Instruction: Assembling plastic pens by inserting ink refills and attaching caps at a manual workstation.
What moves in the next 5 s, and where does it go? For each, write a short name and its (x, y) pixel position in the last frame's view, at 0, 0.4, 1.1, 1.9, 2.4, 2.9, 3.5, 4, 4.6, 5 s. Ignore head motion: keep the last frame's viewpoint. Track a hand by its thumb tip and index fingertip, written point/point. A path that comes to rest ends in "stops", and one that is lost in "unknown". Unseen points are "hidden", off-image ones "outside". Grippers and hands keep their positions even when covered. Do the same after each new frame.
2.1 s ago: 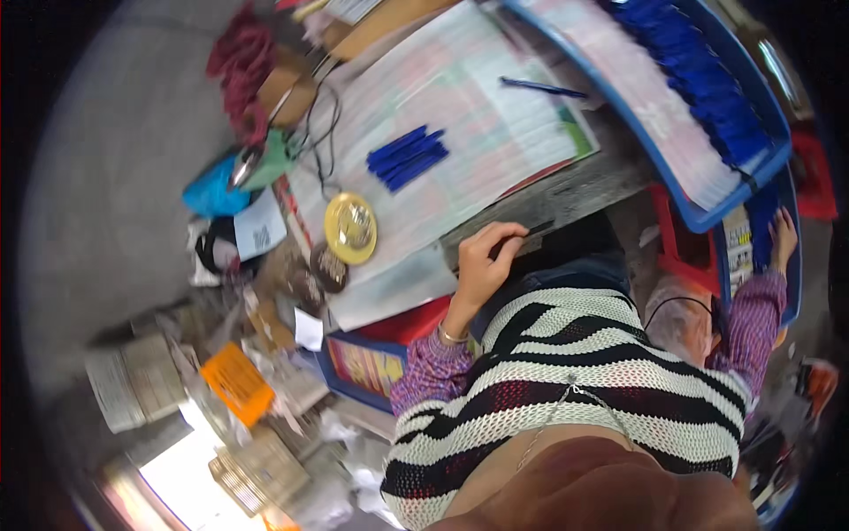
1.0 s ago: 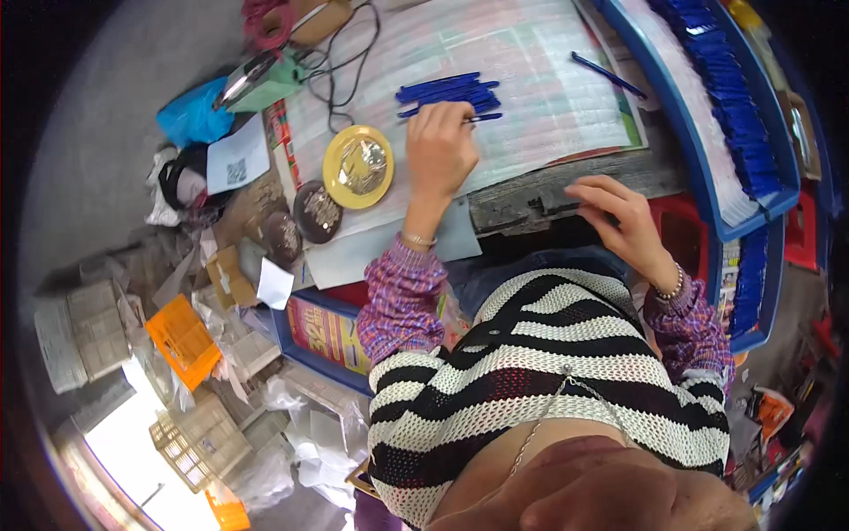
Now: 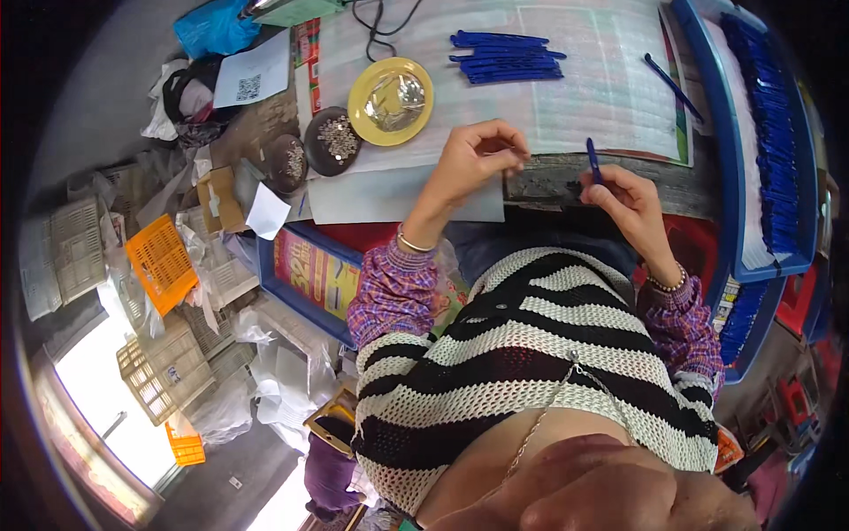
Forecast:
blue plastic pen barrel: (596, 170) (582, 169) (567, 178) (579, 173) (572, 176) (574, 178) (568, 179) (567, 186) stops
thin silver metal insert: hidden hidden hidden hidden hidden (400, 102) (458, 119) (531, 157) (532, 165) (532, 170)
left hand: (520, 158)/(524, 152) (529, 173)/(531, 172) (548, 197)/(552, 197) (514, 157)/(519, 154) (407, 115)/(404, 106) (398, 111)/(395, 106) (452, 125)/(455, 112) (521, 160)/(530, 154) unknown
right hand: (594, 191)/(583, 181) (582, 189)/(572, 175) (567, 200)/(564, 186) (578, 189)/(567, 181) (574, 190)/(560, 176) (577, 190)/(562, 181) (577, 187)/(566, 173) (574, 193)/(561, 183) stops

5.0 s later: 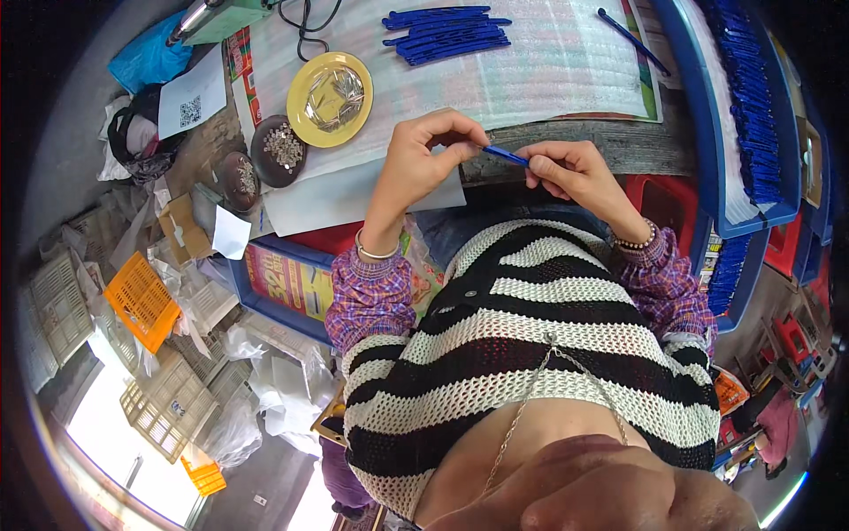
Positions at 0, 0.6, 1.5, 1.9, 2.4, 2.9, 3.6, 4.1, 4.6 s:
blue plastic pen barrel: (520, 161) (524, 157) (533, 150) (521, 149) (513, 156) (506, 163) (499, 162) (488, 166) (490, 167)
thin silver metal insert: (483, 146) (492, 138) (492, 131) (466, 134) hidden hidden hidden hidden hidden
left hand: (473, 148)/(481, 141) (479, 144)/(492, 132) (480, 141)/(491, 120) (455, 149)/(461, 126) (467, 277)/(498, 268) (467, 512)/(472, 462) (340, 412)/(320, 400) (247, 186)/(239, 178) (252, 177)/(249, 174)
right hand: (531, 161)/(515, 157) (534, 157)/(517, 155) (542, 151)/(527, 152) (531, 147)/(515, 150) (521, 158)/(504, 158) (515, 163)/(499, 164) (506, 162)/(493, 166) (494, 166)/(483, 172) unknown

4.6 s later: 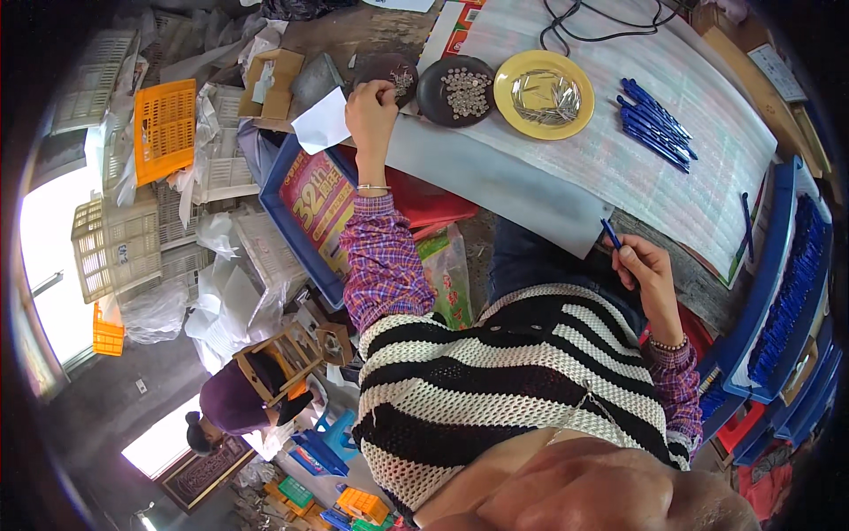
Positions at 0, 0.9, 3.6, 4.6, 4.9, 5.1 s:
blue plastic pen barrel: (621, 245) (622, 248) (624, 236) (521, 187) (506, 186) (510, 186)
left hand: (389, 92)/(388, 87) (386, 89)/(383, 83) (603, 235)/(610, 225) (522, 193)/(525, 185) (509, 192)/(511, 180) (511, 195)/(512, 182)

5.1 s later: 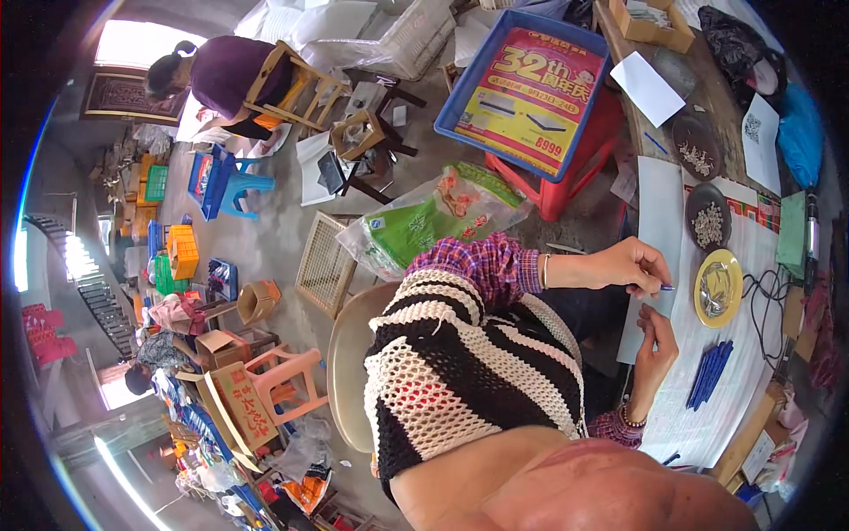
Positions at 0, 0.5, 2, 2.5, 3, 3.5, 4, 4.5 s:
blue plastic pen barrel: (662, 287) (648, 281) (646, 299) (649, 355) (648, 361) (647, 368) (647, 369) (653, 371)
left hand: (657, 290)/(664, 287) (643, 288)/(652, 283) (641, 297)/(649, 293) (646, 354)/(654, 351) unknown
right hand: (650, 321)/(647, 310) (645, 327)/(645, 318) (692, 285)/(696, 281) (648, 374)/(651, 370) (647, 378)/(652, 376) (650, 378)/(657, 373) stops

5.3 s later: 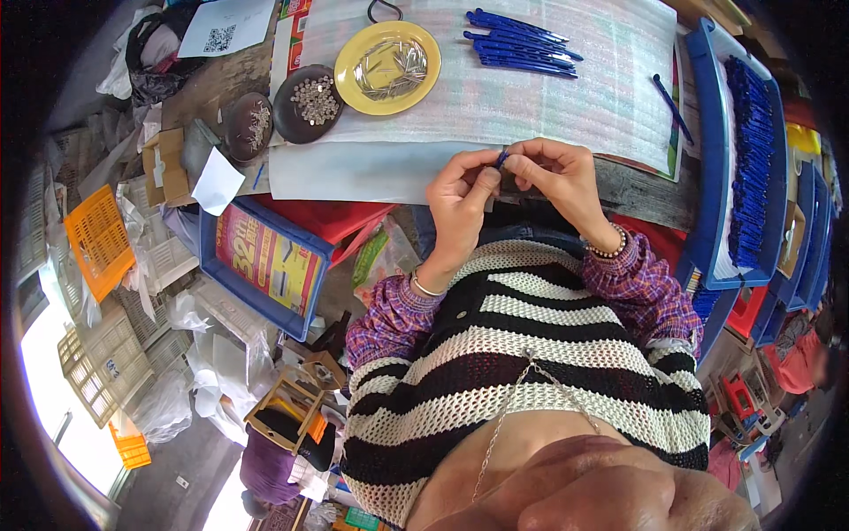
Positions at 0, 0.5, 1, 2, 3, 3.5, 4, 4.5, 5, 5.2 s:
blue plastic pen barrel: (501, 159) (504, 159) (505, 157) (359, 184) (513, 171) (516, 161) (518, 160) (520, 159) (538, 165) (539, 170)
left hand: (495, 169)/(495, 154) (498, 169)/(497, 154) (499, 168)/(501, 153) (409, 165)/(410, 162) (506, 173)/(509, 167) (512, 163)/(515, 155) (516, 161)/(516, 154) (516, 159)/(518, 149) (531, 167)/(533, 157) (534, 174)/(534, 165)
right hand: (513, 161)/(507, 155) (516, 156)/(507, 159) (518, 156)/(515, 151) (536, 156)/(527, 147) unknown

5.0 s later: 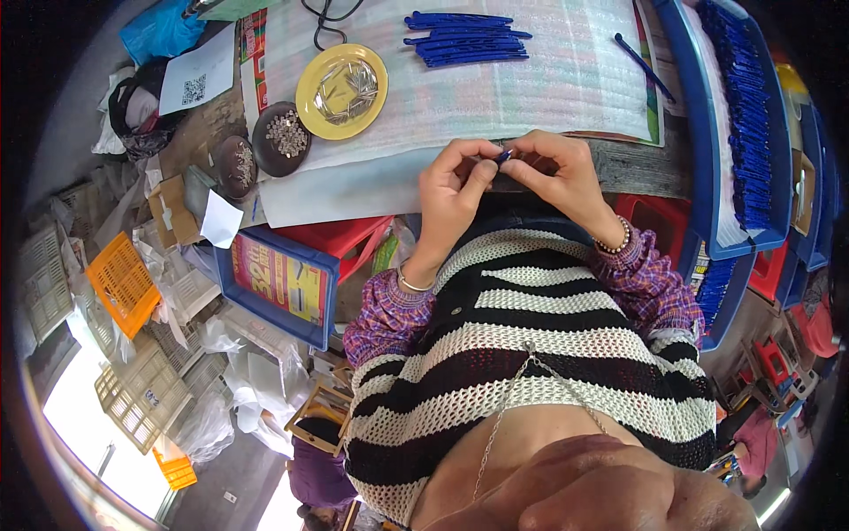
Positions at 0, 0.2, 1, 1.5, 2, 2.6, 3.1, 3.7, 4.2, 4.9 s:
blue plastic pen barrel: (503, 158) (504, 163) (645, 206) (694, 301) (711, 269) hidden hidden hidden hidden hidden
left hand: (493, 162)/(495, 151) (497, 168)/(498, 159) (539, 185)/(544, 180) (561, 190)/(571, 196) (560, 197)/(572, 196) (560, 198)/(571, 194) (502, 153)/(511, 145) (397, 147)/(400, 134) unknown
right hand: (511, 165)/(510, 154) (513, 169)/(515, 160) (645, 223)/(637, 213) (709, 279)/(707, 273) (717, 255)/(720, 253) (728, 264)/(731, 263) (759, 227)/(764, 205) (497, 57)/(480, 25) (498, 57)/(495, 33) (510, 60)/(508, 49)

